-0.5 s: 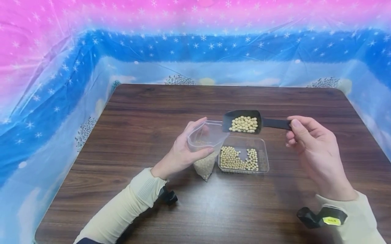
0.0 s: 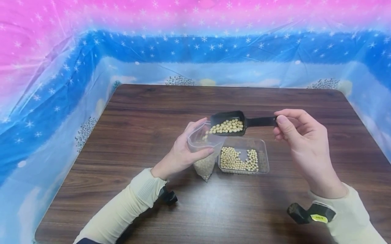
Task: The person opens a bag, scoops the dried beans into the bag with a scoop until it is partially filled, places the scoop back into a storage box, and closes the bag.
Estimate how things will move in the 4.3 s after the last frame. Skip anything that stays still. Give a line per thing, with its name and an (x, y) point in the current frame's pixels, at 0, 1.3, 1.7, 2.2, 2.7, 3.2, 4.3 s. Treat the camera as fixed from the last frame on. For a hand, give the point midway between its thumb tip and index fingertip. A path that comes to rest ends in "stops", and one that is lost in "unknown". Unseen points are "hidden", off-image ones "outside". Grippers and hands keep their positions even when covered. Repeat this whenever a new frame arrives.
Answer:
black plastic scoop: (240, 123) (259, 154) (262, 157) (258, 157) (243, 159) (247, 155) (265, 119)
right hand: (269, 118) (260, 140) (266, 142) (268, 145) (258, 150) (262, 149) (291, 118)

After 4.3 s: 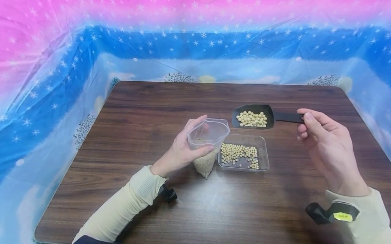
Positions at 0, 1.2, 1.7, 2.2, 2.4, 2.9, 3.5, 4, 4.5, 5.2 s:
black plastic scoop: (266, 117) (268, 138) (258, 145) (250, 145) (244, 147) (242, 151) (254, 142) (268, 119) (241, 118) (249, 123)
right hand: (292, 116) (271, 129) (257, 135) (262, 135) (257, 139) (259, 144) (268, 139) (289, 121) (268, 114) (272, 120)

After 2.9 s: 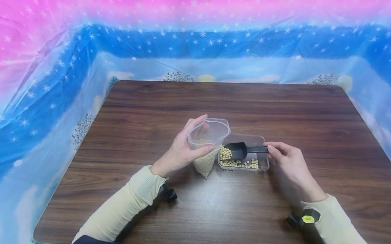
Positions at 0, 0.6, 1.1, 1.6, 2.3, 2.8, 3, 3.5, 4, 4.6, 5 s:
black plastic scoop: (242, 150) (254, 142) (268, 119) (240, 118) (249, 124) (254, 151) (256, 155) (262, 154) (240, 156) (247, 151) (263, 139)
right hand: (259, 144) (268, 139) (288, 121) (268, 114) (272, 121) (250, 138) (252, 137) (266, 139) (256, 148) (260, 148) (280, 138)

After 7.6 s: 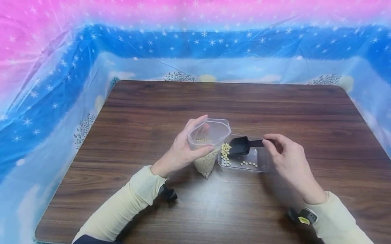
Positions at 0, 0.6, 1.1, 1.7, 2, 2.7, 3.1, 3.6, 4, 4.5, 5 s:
clear plastic zip bag: (207, 146) (208, 146) (207, 145) (207, 146) (207, 145) (207, 146) (207, 147) (206, 148) (206, 148) (200, 146) (196, 145)
black plastic scoop: (246, 145) (243, 149) (246, 150) (265, 134) (270, 120) (246, 121) (258, 119) (252, 151) (249, 151) (234, 156) (234, 156)
left hand: (206, 132) (206, 132) (205, 132) (206, 132) (206, 132) (206, 132) (204, 129) (204, 118) (203, 119) (193, 135) (172, 132)
right hand: (256, 139) (255, 144) (259, 146) (281, 134) (289, 122) (271, 118) (289, 120) (267, 145) (264, 144) (194, 155) (213, 139)

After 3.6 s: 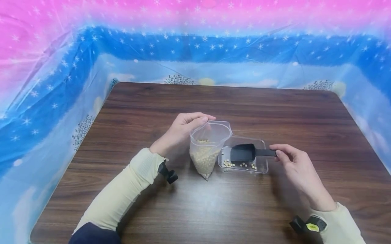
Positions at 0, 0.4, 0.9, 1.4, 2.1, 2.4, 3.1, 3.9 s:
clear plastic zip bag: (207, 149) (207, 149) (202, 147) (198, 146) (200, 147) (201, 146) (201, 147) hidden
black plastic scoop: (251, 152) (248, 152) (235, 156) stops
left hand: (206, 119) (204, 121) (194, 136) (174, 133) (177, 140) (178, 137) (189, 136) unknown
right hand: (266, 147) (263, 145) (196, 155) (214, 140) (218, 136) (217, 131) (208, 135) unknown

